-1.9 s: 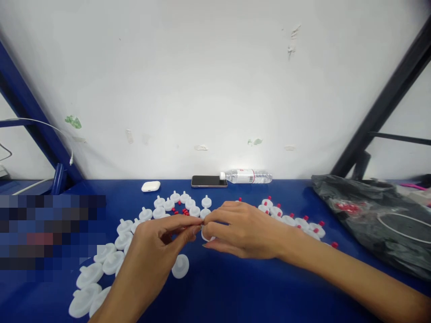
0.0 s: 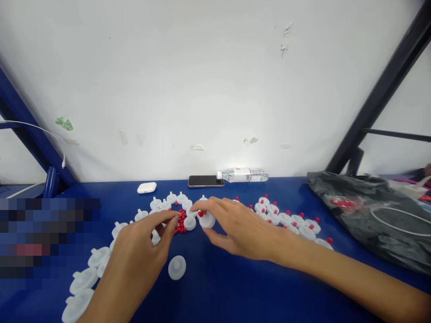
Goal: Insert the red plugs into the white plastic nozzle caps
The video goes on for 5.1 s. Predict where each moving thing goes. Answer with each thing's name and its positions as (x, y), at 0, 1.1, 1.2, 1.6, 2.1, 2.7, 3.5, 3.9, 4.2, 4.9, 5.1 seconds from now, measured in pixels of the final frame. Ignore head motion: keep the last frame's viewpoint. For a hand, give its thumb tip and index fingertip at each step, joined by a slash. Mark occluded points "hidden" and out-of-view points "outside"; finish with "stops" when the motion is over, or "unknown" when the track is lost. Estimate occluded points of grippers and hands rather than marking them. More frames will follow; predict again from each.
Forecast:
white plastic nozzle cap: (207, 219) (215, 234) (215, 234) (215, 234) (215, 234) (215, 234) hidden hidden hidden hidden hidden
white plastic nozzle cap: hidden (203, 230) (202, 238) (204, 241) (207, 237) (200, 229) (194, 248) (195, 248) (203, 221) hidden hidden
white plastic nozzle cap: (190, 223) (190, 223) (190, 223) (190, 223) (190, 223) (190, 223) (190, 223) (190, 223) (190, 223) (190, 223) (195, 238)
small red plug: hidden hidden hidden (196, 229) (201, 236) (203, 235) (203, 260) (203, 259) (208, 219) hidden hidden
left hand: (179, 218)/(181, 219) (178, 233)/(181, 238) (178, 230)/(180, 233) (191, 228)/(191, 232) (201, 236)/(202, 242) (207, 230)/(198, 212) (208, 262)/(223, 229) (205, 257)/(218, 218) (177, 222)/(183, 214) (171, 236)/(175, 242) (173, 236)/(175, 243)
right hand: (208, 229)/(194, 216) (205, 226)/(199, 227) (203, 233)/(196, 235) (202, 257)/(204, 243) (206, 247)/(210, 243) (202, 235)/(195, 223) (208, 247)/(193, 242) (208, 245)/(194, 240) (201, 227)/(198, 214) (199, 236)/(186, 220) (199, 237)/(190, 234)

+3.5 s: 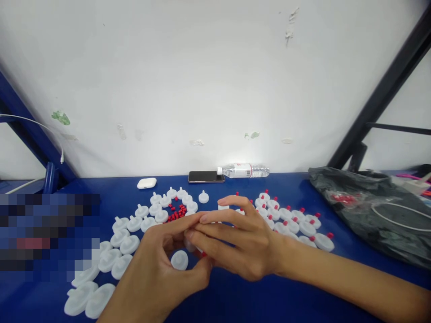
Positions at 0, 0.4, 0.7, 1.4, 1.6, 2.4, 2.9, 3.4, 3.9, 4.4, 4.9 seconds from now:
white plastic nozzle cap: (193, 242) (194, 242) (203, 216) hidden hidden (205, 210) (205, 210) (205, 210) hidden hidden hidden
white plastic nozzle cap: (190, 217) (190, 217) (190, 217) (189, 218) (195, 232) (200, 234) (201, 234) (202, 233) (194, 229) (191, 240) (191, 240)
small red plug: (203, 255) (203, 254) (208, 214) hidden hidden hidden hidden hidden hidden hidden hidden
small red plug: hidden hidden hidden hidden hidden hidden hidden (198, 228) (200, 238) hidden hidden
left hand: (208, 257)/(223, 224) (205, 252)/(218, 213) (177, 217)/(182, 209) (171, 231)/(175, 236) (173, 231)/(175, 237) (186, 231)/(195, 234) (181, 232)/(192, 235) (185, 231)/(196, 239) (208, 236)/(202, 205) (212, 246)/(215, 215) (209, 241)/(214, 216)
right hand: (208, 242)/(192, 236) (207, 239)/(193, 235) (201, 222)/(198, 209) (198, 230)/(186, 215) (199, 232)/(190, 228) (200, 245)/(200, 234) (201, 242)/(202, 232) (201, 242)/(201, 229) (206, 222)/(193, 222) (203, 237)/(191, 231) (202, 239)/(192, 234)

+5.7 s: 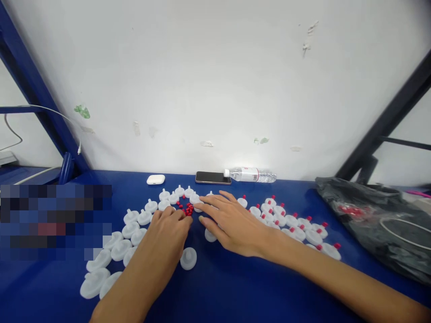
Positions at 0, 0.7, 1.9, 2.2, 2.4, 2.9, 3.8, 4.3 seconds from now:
white plastic nozzle cap: (199, 207) (199, 224) (209, 218) (196, 239) (196, 239) (199, 238) (209, 218) (206, 239)
left hand: (183, 223)/(189, 230) (183, 226)/(193, 228) (202, 224)/(211, 223) (194, 218)/(202, 218) (190, 216)/(196, 216) (189, 216)/(195, 218) (212, 222)/(211, 222) (210, 229)/(222, 220)
right hand: (203, 221)/(193, 210) (204, 218)/(194, 218) (212, 230)/(197, 213) (212, 230)/(200, 213) (210, 234)/(200, 220) (204, 244)/(198, 234) (225, 213)/(213, 226) (221, 231)/(212, 238)

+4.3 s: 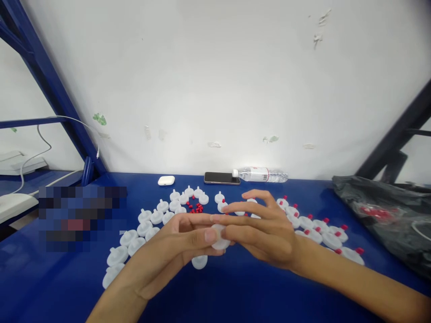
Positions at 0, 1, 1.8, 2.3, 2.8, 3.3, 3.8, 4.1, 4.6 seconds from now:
white plastic nozzle cap: (220, 237) (218, 231) (222, 227) hidden hidden hidden hidden hidden hidden
white plastic nozzle cap: (199, 260) (199, 260) (199, 260) (199, 260) (205, 265) (206, 256) (214, 243) stops
left hand: (221, 228)/(232, 220) (239, 238)/(224, 229) (202, 210)/(202, 212) (183, 223)/(185, 228) (181, 224)/(184, 230) (202, 219)/(209, 218) (213, 233)/(221, 238) (210, 232)/(215, 238) (211, 231)/(216, 239)
right hand: (232, 230)/(223, 237) (214, 255)/(204, 224) (216, 239)/(212, 225) (211, 263)/(200, 239) (208, 281)/(200, 265) (206, 268)/(201, 254) (207, 256)/(210, 257) (206, 254)/(204, 247) (206, 253)/(203, 244)

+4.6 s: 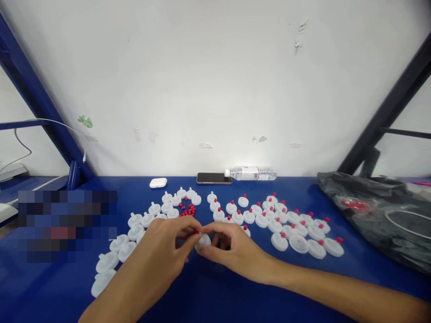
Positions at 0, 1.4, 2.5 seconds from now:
small red plug: (201, 232) (213, 256) (210, 257)
left hand: (201, 232)/(206, 239) (212, 257)/(230, 218) (204, 259)/(222, 234)
right hand: (196, 253)/(194, 245) (208, 259)/(203, 242) (208, 265)/(200, 253)

